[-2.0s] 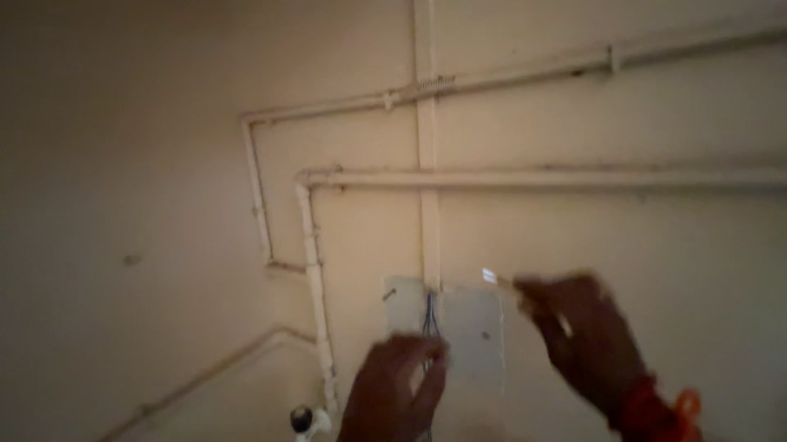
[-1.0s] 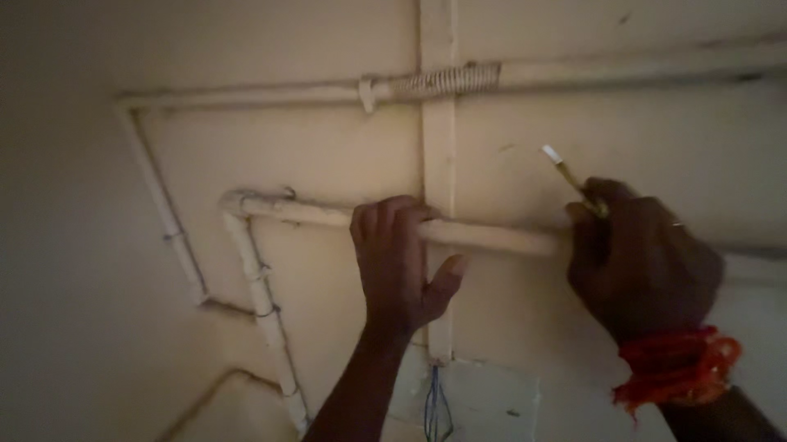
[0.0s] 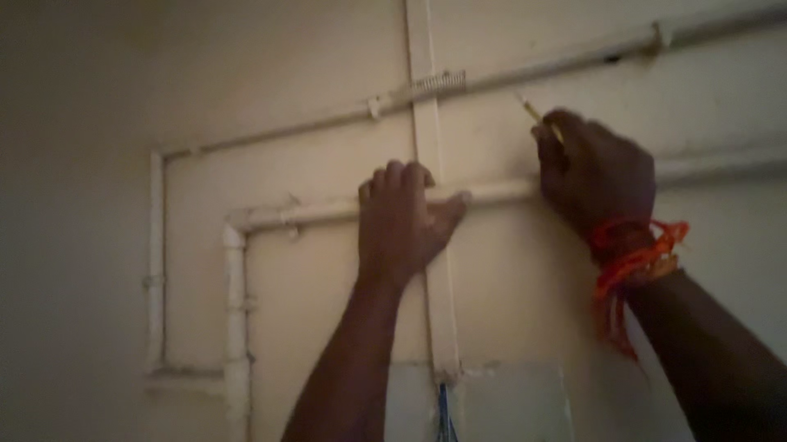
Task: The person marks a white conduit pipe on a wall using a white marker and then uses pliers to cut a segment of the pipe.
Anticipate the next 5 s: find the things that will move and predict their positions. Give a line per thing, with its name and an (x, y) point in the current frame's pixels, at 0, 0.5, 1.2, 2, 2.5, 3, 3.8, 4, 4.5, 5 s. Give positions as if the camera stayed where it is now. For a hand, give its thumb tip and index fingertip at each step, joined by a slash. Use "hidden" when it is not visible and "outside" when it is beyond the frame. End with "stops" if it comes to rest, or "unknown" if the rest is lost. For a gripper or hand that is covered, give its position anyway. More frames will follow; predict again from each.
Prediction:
small yellow screwdriver: (539, 118) (491, 110) (456, 109) (447, 106) (447, 107) (445, 98) hidden hidden hidden hidden
left hand: (466, 199)/(426, 182) (478, 209)/(426, 188) (475, 209)/(421, 191) (473, 203)/(423, 185) (464, 205)/(425, 183) (470, 205)/(422, 190) (458, 218)/(428, 191) (432, 212)/(418, 196) (460, 210)/(428, 183) (457, 212)/(424, 184)
right hand: (541, 124)/(549, 121) (485, 115)/(491, 98) (459, 125)/(459, 106) (453, 121)/(465, 127) (451, 120)/(452, 126) (437, 104)/(443, 108) (371, 184)/(388, 188) (449, 110)/(428, 152) (449, 97)/(453, 104) (437, 89)/(454, 115)

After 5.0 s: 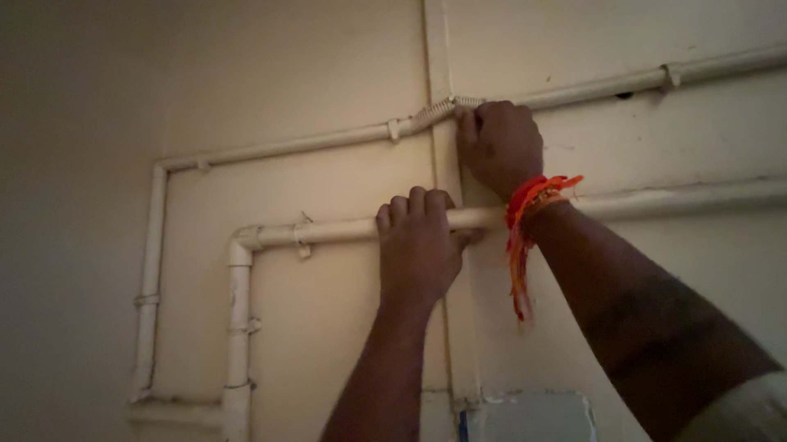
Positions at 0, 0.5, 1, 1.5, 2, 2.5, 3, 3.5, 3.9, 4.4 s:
small yellow screwdriver: hidden (560, 58) (470, 76) (489, 72) (477, 115) hidden hidden hidden hidden (487, 91)
right hand: (459, 111)/(474, 137) (559, 65)/(534, 99) (447, 97)/(467, 106) (465, 80)/(474, 110) (470, 121)/(470, 120) (493, 117)/(483, 110) (503, 100)/(478, 108) (463, 122)/(504, 131) (455, 135)/(501, 133) (494, 87)/(491, 129)

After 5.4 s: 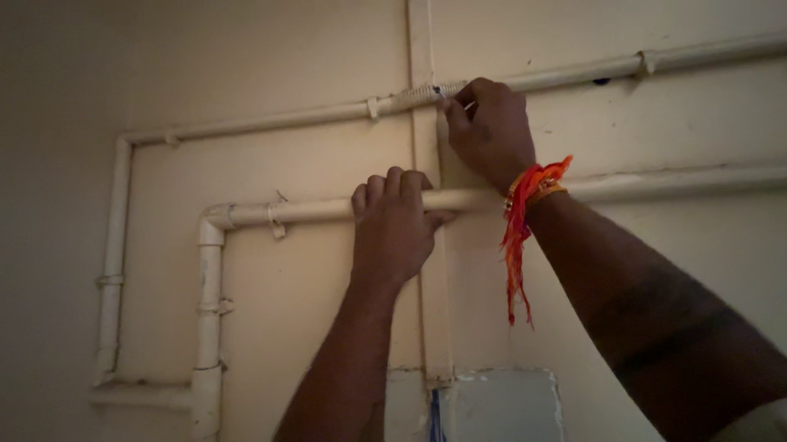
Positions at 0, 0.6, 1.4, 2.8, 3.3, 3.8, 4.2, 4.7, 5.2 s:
right hand: (443, 99)/(457, 107) (448, 107)/(461, 110) (405, 104)/(402, 109) (440, 105)/(444, 112) (436, 115)/(438, 117) (432, 105)/(432, 111) (440, 114)/(446, 121) (449, 112)/(444, 105) (418, 121)/(455, 134)

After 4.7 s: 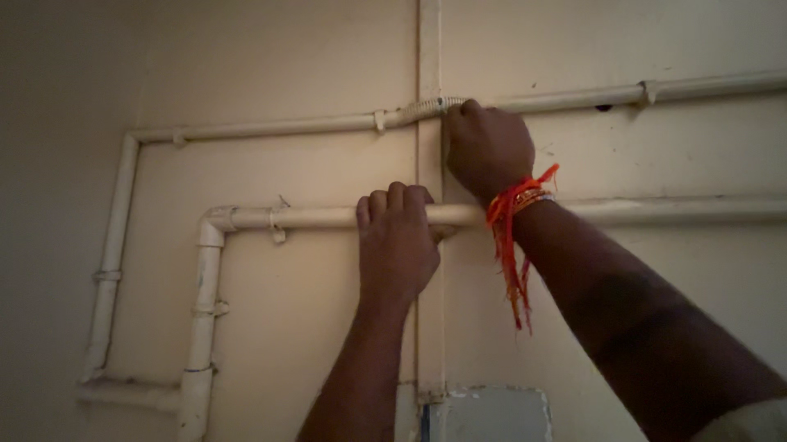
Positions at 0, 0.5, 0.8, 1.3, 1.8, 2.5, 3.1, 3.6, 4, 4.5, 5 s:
small yellow screwdriver: hidden hidden hidden (426, 121) (447, 121) (443, 110) hidden hidden hidden (457, 71) (448, 123)
left hand: (453, 229)/(423, 201) (452, 226)/(424, 198) (451, 229)/(425, 200) (439, 225)/(419, 200) (443, 232)/(416, 201) (440, 234)/(417, 203) (437, 240)/(415, 203) (442, 232)/(415, 203) (446, 235)/(417, 205) (442, 232)/(424, 202) (444, 229)/(416, 198)
right hand: (460, 130)/(455, 123) (429, 137)/(465, 152) (438, 133)/(465, 147) (431, 121)/(419, 139) (448, 125)/(469, 122) (465, 91)/(473, 99) (448, 84)/(462, 94) (451, 89)/(470, 89) (439, 110)/(451, 103) (457, 69)/(466, 86) (449, 125)/(450, 120)

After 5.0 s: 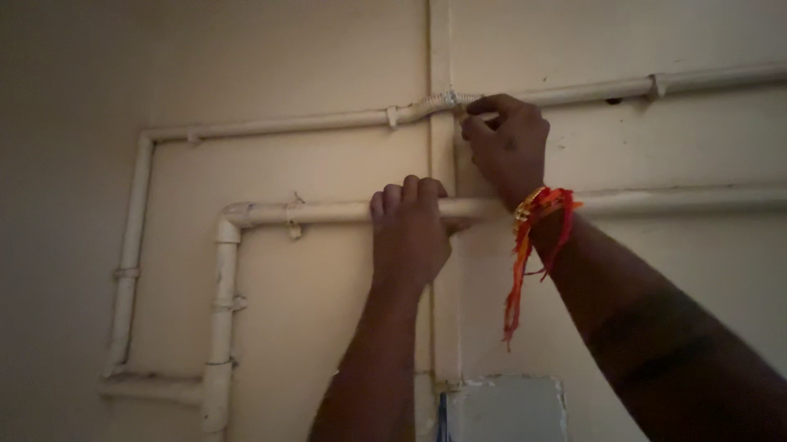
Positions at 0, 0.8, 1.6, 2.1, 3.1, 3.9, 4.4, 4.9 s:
small yellow screwdriver: (467, 115) (452, 144) (460, 105) (449, 147) hidden (472, 114) hidden hidden
right hand: (469, 118)/(470, 112) (449, 149)/(447, 143) (455, 110)/(450, 108) (464, 144)/(446, 123) (495, 85)/(511, 150) (473, 125)/(476, 125) (474, 125)/(459, 124) (424, 128)/(479, 142)

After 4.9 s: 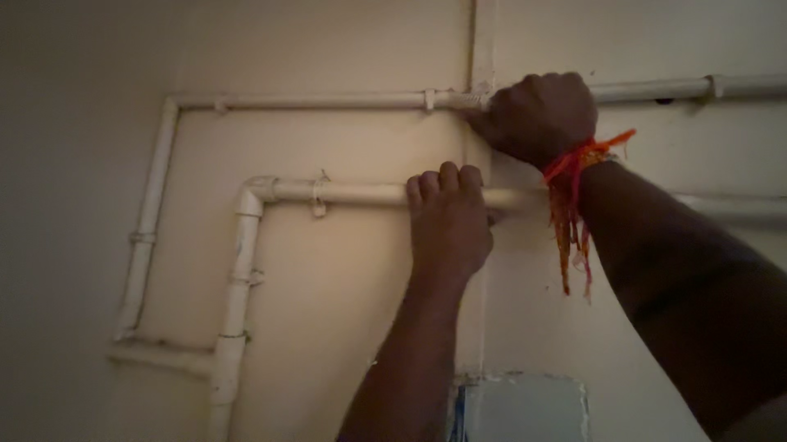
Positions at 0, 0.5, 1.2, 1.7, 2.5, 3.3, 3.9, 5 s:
small yellow screwdriver: hidden hidden hidden hidden hidden (502, 100) (486, 132) (524, 67)
left hand: (494, 216)/(471, 186) (493, 207)/(469, 177) (488, 214)/(469, 187) (495, 212)/(472, 183) (496, 211)/(470, 180) (499, 204)/(474, 174) (502, 205)/(474, 175) (527, 201)/(471, 178)
right hand: (466, 118)/(521, 136) (382, 187)/(414, 191) (465, 102)/(464, 99) (516, 94)/(519, 107) (503, 101)/(532, 106) (507, 105)/(500, 102) (503, 137)/(490, 113) (490, 97)/(508, 71)

